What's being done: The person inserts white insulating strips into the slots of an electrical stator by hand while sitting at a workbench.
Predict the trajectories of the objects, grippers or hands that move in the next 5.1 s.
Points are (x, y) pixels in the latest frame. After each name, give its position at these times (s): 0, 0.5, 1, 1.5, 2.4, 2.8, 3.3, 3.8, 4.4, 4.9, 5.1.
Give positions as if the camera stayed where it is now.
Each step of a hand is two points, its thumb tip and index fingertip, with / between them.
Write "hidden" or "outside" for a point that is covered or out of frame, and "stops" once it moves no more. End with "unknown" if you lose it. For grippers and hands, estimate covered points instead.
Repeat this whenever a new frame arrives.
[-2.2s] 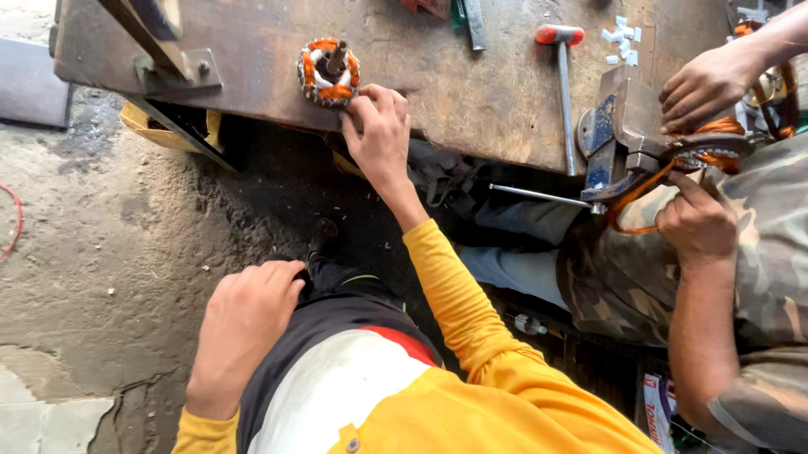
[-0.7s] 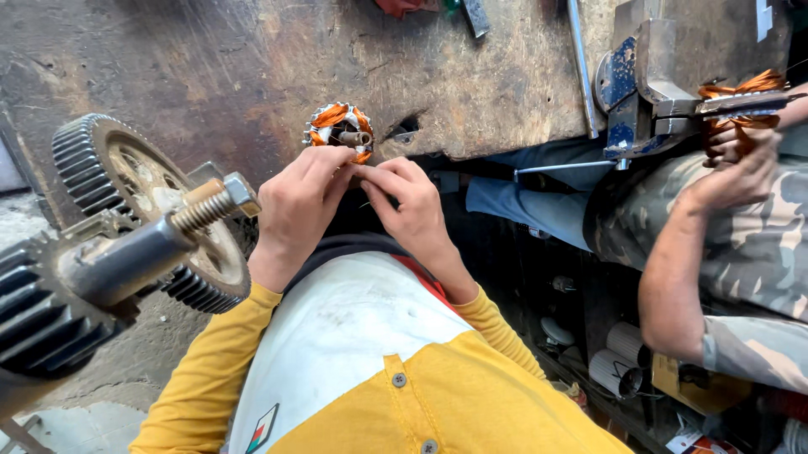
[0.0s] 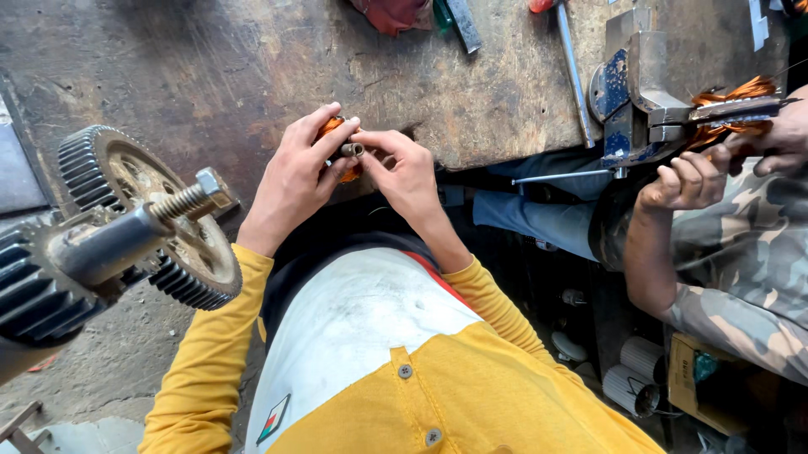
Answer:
small stator with copper coils, white insulation and shaft: (338, 149) (344, 152) (363, 167) (420, 266) outside outside outside outside outside outside outside
left hand: (347, 163)/(353, 117) (364, 172)/(350, 105) (336, 125)/(371, 128) (421, 230)/(443, 248) outside outside outside outside outside outside outside
right hand: (362, 156)/(359, 133) (359, 171)/(351, 138) (433, 183)/(450, 129) (487, 264)/(447, 244) outside outside outside outside outside outside outside

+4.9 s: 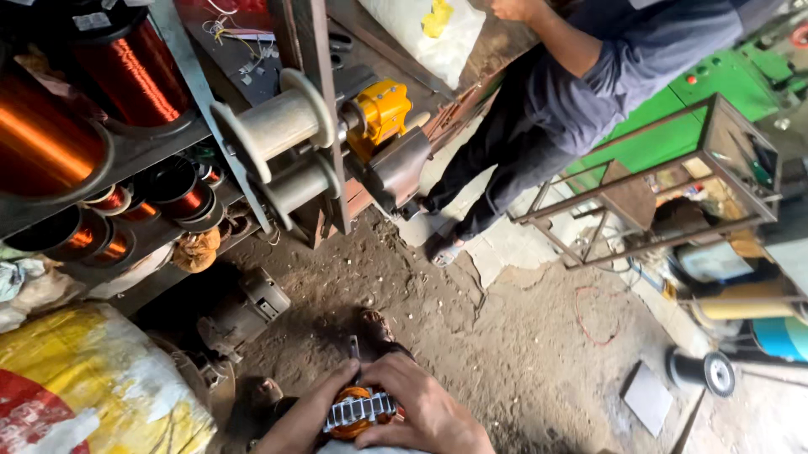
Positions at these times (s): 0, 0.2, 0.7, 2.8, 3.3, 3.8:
small stator with copper coils, white insulation and shaft: (360, 411) (425, 359) (450, 346) (430, 29) (424, 19) (424, 7)
left hand: (351, 362)/(372, 372) (406, 327)/(420, 339) (412, 344)/(430, 332) (404, 15)/(413, 20) (401, 10)/(412, 10) outside
right hand: (358, 446)/(363, 382) (442, 379)/(427, 326) (483, 353)/(448, 316) unknown

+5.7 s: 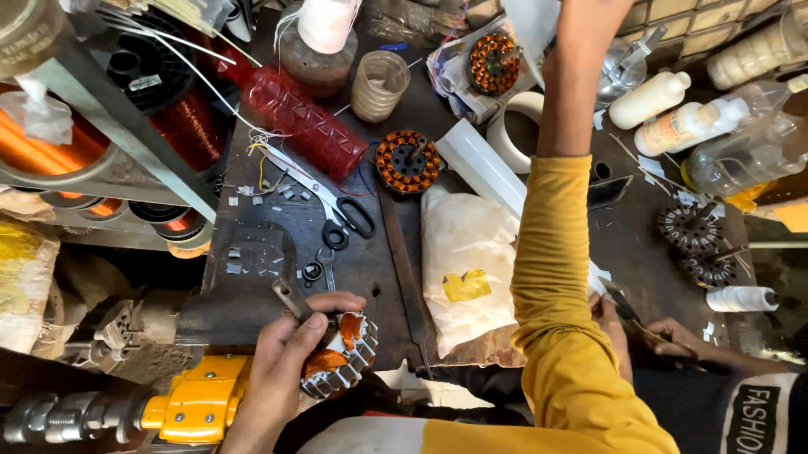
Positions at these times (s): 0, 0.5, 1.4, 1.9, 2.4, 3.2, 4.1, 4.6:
small stator with copper coils, white insulation and shaft: (336, 353) outside outside outside hidden hidden hidden hidden
left hand: (319, 319)/(352, 312) outside outside outside unknown
right hand: outside (598, 99)/(668, 90) unknown

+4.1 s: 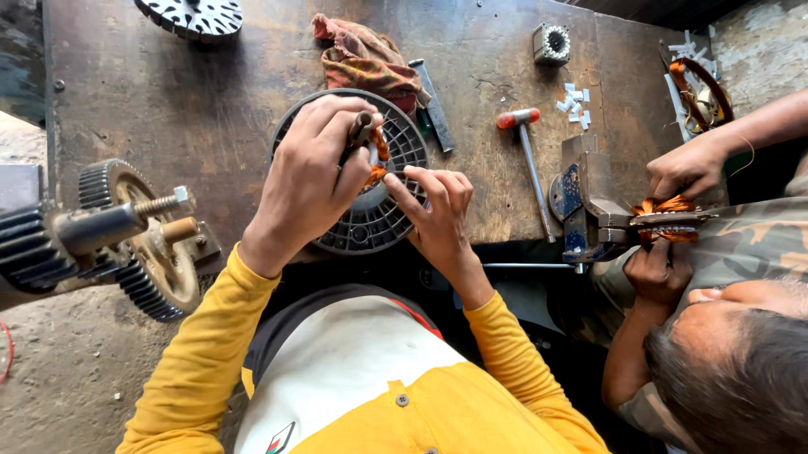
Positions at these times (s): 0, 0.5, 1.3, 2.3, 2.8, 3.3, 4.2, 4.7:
small stator with copper coils, white insulation and shaft: (364, 156) (385, 161) (437, 137) (507, 164) (527, 177) (599, 136) (535, 134) (496, 120)
red and yellow patterned rag: (369, 61) (369, 61) (369, 61) (369, 61) (393, 74) (390, 13) (399, 157) (394, 174)
left hand: (362, 149)/(372, 117) (373, 153)/(390, 126) (396, 206)/(401, 166) (356, 82)/(346, 72) (376, 38)/(376, 28) (467, 31)/(454, 30) (367, 224)/(374, 184) (366, 229)/(366, 222)
right hand: (398, 211)/(391, 184) (419, 217)/(421, 171) (432, 170)/(460, 93) (554, 175)/(504, 133) (574, 181)/(535, 146) (663, 157)/(601, 99) (585, 154)/(538, 102) (513, 135)/(508, 80)

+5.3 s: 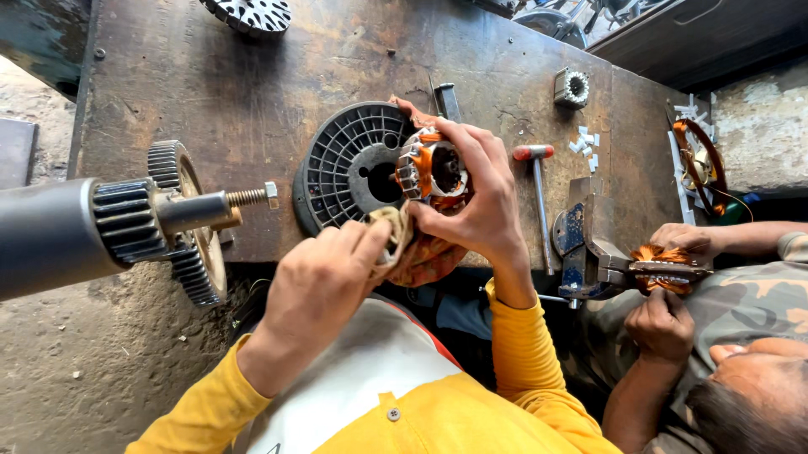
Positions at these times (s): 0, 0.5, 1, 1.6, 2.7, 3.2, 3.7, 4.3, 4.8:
small stator with copper coils, white insulation and shaft: (436, 170) (409, 177) (407, 182) (406, 204) (397, 184) (386, 175) (392, 166) stops
grey plastic spool with pink and blue cord: (366, 177) (366, 177) (366, 177) (366, 177) (366, 177) (397, 107) (380, 99) stops
red and yellow patterned rag: (414, 240) (371, 200) (394, 186) (374, 165) (385, 203) (364, 180) (367, 173) (371, 157) (371, 157)
left hand: (378, 251)/(375, 219) (377, 100)/(379, 46) (399, 166)/(379, 111) (400, 237)/(437, 162) (392, 241)/(369, 128) (328, 159)/(312, 134) (415, 157)/(404, 107) (401, 134)/(399, 122) (395, 143)/(396, 128)
right hand: (417, 203)/(442, 121) (396, 215)/(409, 127) (451, 187)/(490, 134) (397, 127)/(397, 108) (439, 177)/(425, 140) (460, 175)/(452, 162) (441, 137)/(426, 111) (406, 148)/(401, 131) (400, 142)/(404, 140)

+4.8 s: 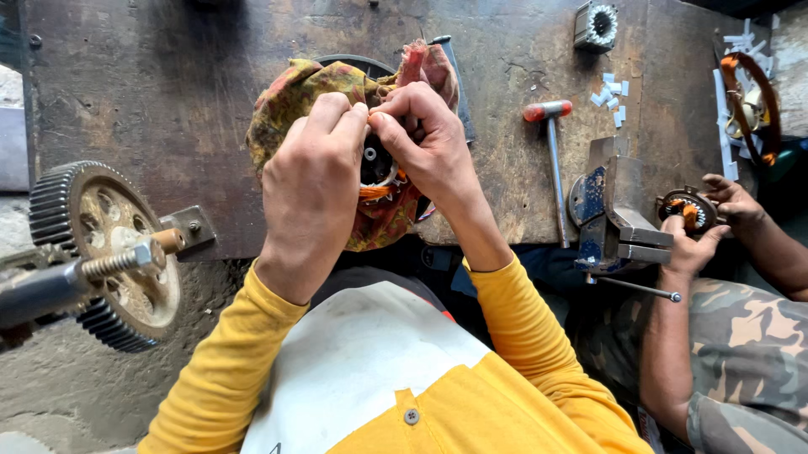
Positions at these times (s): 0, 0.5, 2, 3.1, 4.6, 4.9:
left hand: (363, 128)/(362, 109) (356, 138)/(356, 120) (365, 206)/(353, 170) (370, 196)/(361, 178) (361, 199)/(344, 177) (351, 196)/(325, 139)
right hand: (375, 121)/(381, 119) (380, 141)/(371, 107) (385, 203)/(382, 153) (378, 198)/(384, 172) (373, 190)/(373, 173) (414, 171)/(421, 135)

